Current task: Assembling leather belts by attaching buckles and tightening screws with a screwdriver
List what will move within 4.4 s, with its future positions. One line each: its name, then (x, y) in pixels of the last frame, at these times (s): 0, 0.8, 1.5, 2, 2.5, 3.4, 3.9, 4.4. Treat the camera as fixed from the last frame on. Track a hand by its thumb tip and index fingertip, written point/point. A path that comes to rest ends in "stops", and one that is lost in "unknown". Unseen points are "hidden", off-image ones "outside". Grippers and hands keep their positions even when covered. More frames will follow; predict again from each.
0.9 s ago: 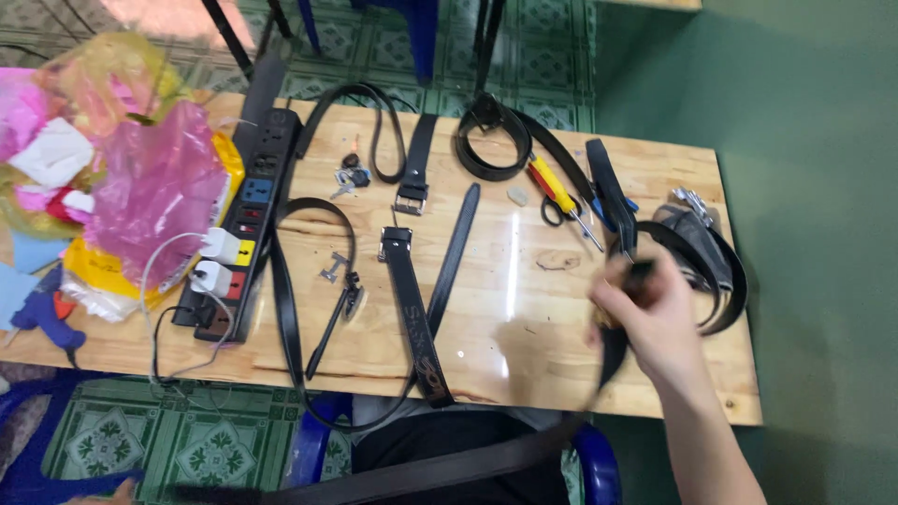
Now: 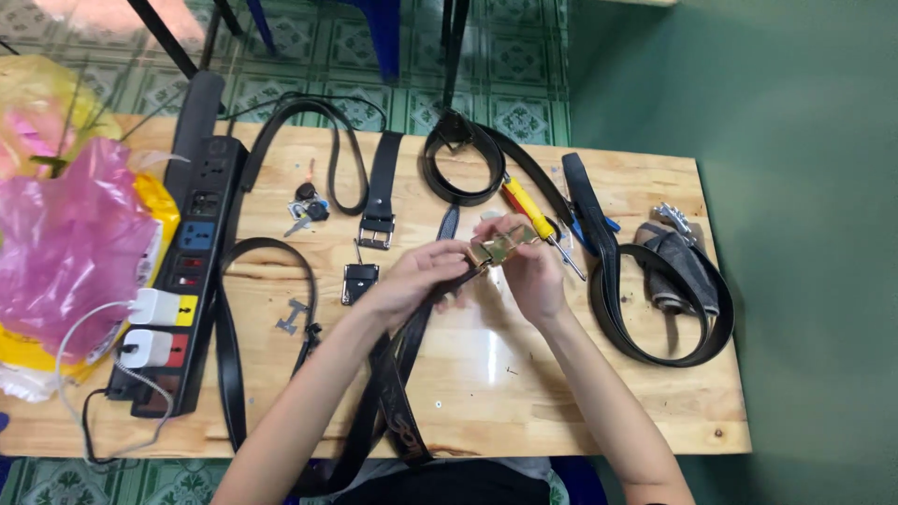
black leather belt with gold buckle: (474, 267) (478, 250) (495, 238) (474, 240) (454, 204) (466, 214) stops
black-handled scissors: (533, 217) (533, 217) (533, 217) (533, 217) (534, 226) (554, 235) (552, 237) (547, 242)
left hand: (467, 268)/(474, 253) (478, 266)/(468, 229) (502, 250)/(494, 233) (478, 248)/(472, 235) (456, 216)/(450, 197) (469, 219)/(473, 201) stops
right hand: (522, 246)/(502, 227) (491, 251)/(484, 246) (505, 248)/(502, 226) (514, 245)/(505, 242) (522, 245)/(533, 237) (596, 218)/(593, 225) (576, 227)/(575, 219) (555, 233)/(551, 227)

